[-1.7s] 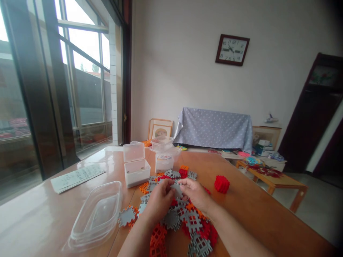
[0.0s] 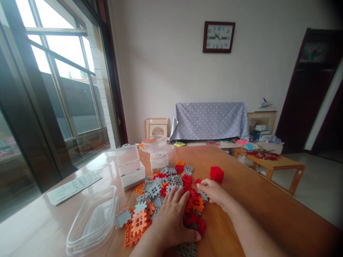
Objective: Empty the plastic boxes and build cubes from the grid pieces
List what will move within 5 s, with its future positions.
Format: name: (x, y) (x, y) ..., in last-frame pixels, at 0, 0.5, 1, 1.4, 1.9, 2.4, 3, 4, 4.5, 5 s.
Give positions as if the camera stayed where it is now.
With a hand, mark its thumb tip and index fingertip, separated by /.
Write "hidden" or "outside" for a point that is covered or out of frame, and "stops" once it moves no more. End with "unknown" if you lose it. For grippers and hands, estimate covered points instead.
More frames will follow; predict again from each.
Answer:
pile of red, gray and orange grid pieces: (165, 203) (165, 202) (165, 203) (164, 205) (166, 205) (166, 205) (168, 203) (165, 188) (162, 190) (162, 196)
left hand: (201, 247)/(190, 193) (201, 240)/(185, 190) (200, 234)/(183, 189) (193, 224)/(182, 186) (165, 202)/(169, 176) (151, 185)/(144, 173) (178, 192)/(173, 180) (179, 197)/(174, 184) (181, 204)/(180, 191) (181, 211)/(178, 193)
right hand: (196, 184)/(199, 187) (195, 187)/(198, 193) (191, 194)/(189, 185) (187, 192)/(186, 183) (177, 183)/(175, 173) (188, 179)/(187, 171) (192, 180)/(192, 173) (181, 161)/(182, 161) (175, 167)/(176, 167) (181, 171)/(180, 168)

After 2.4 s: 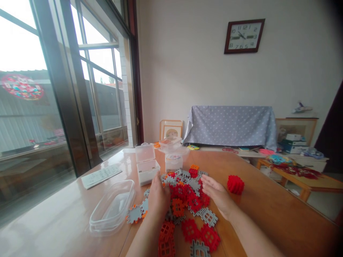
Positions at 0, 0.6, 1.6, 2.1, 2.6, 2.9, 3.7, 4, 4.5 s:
pile of red, gray and orange grid pieces: (180, 206) (182, 204) (179, 189) (176, 190) (176, 196) (175, 197) (174, 201) (174, 202) (178, 207)
left hand: (166, 183)/(160, 171) (193, 195)/(188, 181) (193, 199)/(189, 186) (195, 208)/(195, 195) (195, 214)/(192, 195) (190, 206)/(188, 191) (194, 211)/(192, 194) (187, 205)/(189, 189) (178, 195)/(183, 189)
right hand: (204, 183)/(202, 175) (207, 185)/(207, 178) (196, 164)/(196, 164) (189, 169)/(190, 169) (195, 174)/(194, 171) (194, 168)/(192, 167) (197, 179)/(200, 184) (191, 172)/(193, 180) (207, 194)/(204, 192)

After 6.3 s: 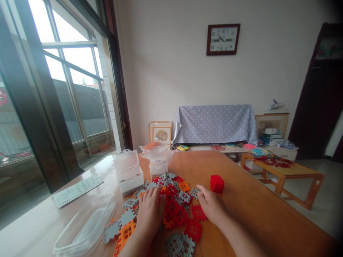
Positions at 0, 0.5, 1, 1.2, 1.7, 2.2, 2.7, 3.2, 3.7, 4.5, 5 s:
solid gray square piece: hidden hidden hidden hidden hidden hidden (177, 176) (174, 185) (168, 184) (179, 192) (200, 193)
red grid piece: (199, 213) (199, 213) (199, 213) (199, 213) hidden hidden hidden (201, 209) (194, 201) hidden hidden
left hand: (163, 196)/(164, 189) outside/(210, 236) (193, 226)/(193, 212) (179, 192)/(181, 188) (177, 178)/(177, 175) (178, 174)/(177, 174) (172, 176)/(175, 175) (170, 188)/(170, 187) (166, 188)/(167, 183) (176, 194)/(177, 188) (181, 197)/(183, 194)
right hand: (200, 194)/(196, 187) (199, 193)/(196, 191) (201, 192)/(197, 191) (201, 192)/(196, 191) (192, 199)/(195, 189) (198, 201)/(192, 191) (192, 195)/(187, 189) (199, 209)/(201, 206) (197, 196)/(197, 195) (191, 196)/(188, 188) (201, 200)/(197, 193)

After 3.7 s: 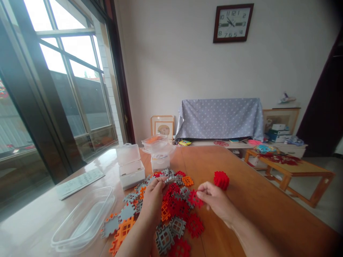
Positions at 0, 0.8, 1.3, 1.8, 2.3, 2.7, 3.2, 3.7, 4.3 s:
pile of red, gray and orange grid pieces: (163, 211) (163, 211) (163, 211) (163, 211) (160, 212) (157, 213) stops
solid gray square piece: hidden hidden (203, 191) (207, 197) stops
solid gray square piece: (169, 181) (180, 189) (203, 190) (207, 196) stops
left hand: (167, 184)/(169, 178) (177, 190)/(179, 184) (183, 194)/(185, 191) (153, 182)/(154, 177) (156, 184)/(155, 178) (174, 199)/(175, 196) (172, 199)/(176, 198) (171, 199)/(173, 197) (171, 199)/(175, 199)
right hand: (199, 193)/(199, 192) (193, 193)/(190, 185) (204, 197)/(200, 190) (208, 199)/(206, 197) (183, 214)/(178, 199) (187, 209)/(185, 198) (186, 213)/(183, 199) (185, 221)/(183, 196) (185, 216)/(184, 196)

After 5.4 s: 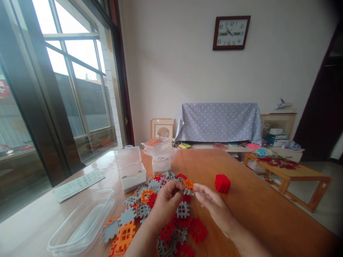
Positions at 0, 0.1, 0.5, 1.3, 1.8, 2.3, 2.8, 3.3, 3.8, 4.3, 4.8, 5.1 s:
solid gray square piece: (186, 191) (192, 194) (195, 200) (209, 198) stops
left hand: (182, 193)/(184, 191) (185, 197)/(187, 195) (192, 204)/(193, 199) (181, 193)/(183, 186) (181, 193)/(183, 187) (181, 191)/(183, 186) (181, 191)/(183, 187) (168, 186)/(170, 181) (161, 180)/(160, 180) stops
right hand: (198, 194)/(193, 186) (196, 199)/(192, 187) (194, 207)/(191, 191) (208, 204)/(209, 193) (215, 209)/(205, 196) (209, 209)/(207, 192) (213, 207)/(205, 192) (214, 204)/(206, 191) stops

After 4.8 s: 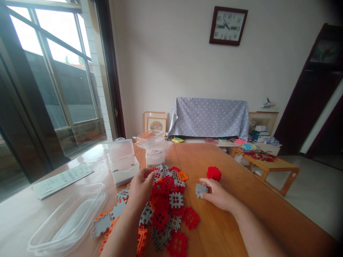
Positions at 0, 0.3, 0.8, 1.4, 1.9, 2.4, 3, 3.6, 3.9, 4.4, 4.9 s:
solid gray square piece: (201, 191) (201, 192) (202, 193) (201, 192) (197, 196) (197, 196) (197, 196) (185, 186) (187, 190) (200, 187) (202, 191)
solid gray square piece: (201, 191) (201, 191) (202, 193) (201, 192) hidden hidden hidden (185, 185) (187, 190) (201, 187) (202, 191)
solid gray square piece: (201, 190) (201, 190) (202, 192) (201, 191) hidden hidden hidden (185, 184) (187, 190) (201, 187) (202, 191)
left hand: (155, 172)/(154, 172) (155, 173)/(154, 173) (156, 173)/(154, 173) (142, 174)/(144, 172) (148, 180)/(145, 173) (149, 179)/(148, 178) (147, 179)/(150, 176) (179, 183)/(177, 182) (182, 188)/(182, 185) (178, 183)/(176, 178) (166, 175)/(166, 174)
right hand: (203, 194)/(200, 181) (204, 194)/(200, 182) (205, 199)/(200, 184) (196, 190)/(194, 184) (191, 194)/(188, 191) (189, 195)/(186, 191) (190, 193)/(187, 191) (195, 186)/(186, 185) (193, 198)/(186, 183) (203, 193)/(199, 182) (206, 196)/(203, 186)

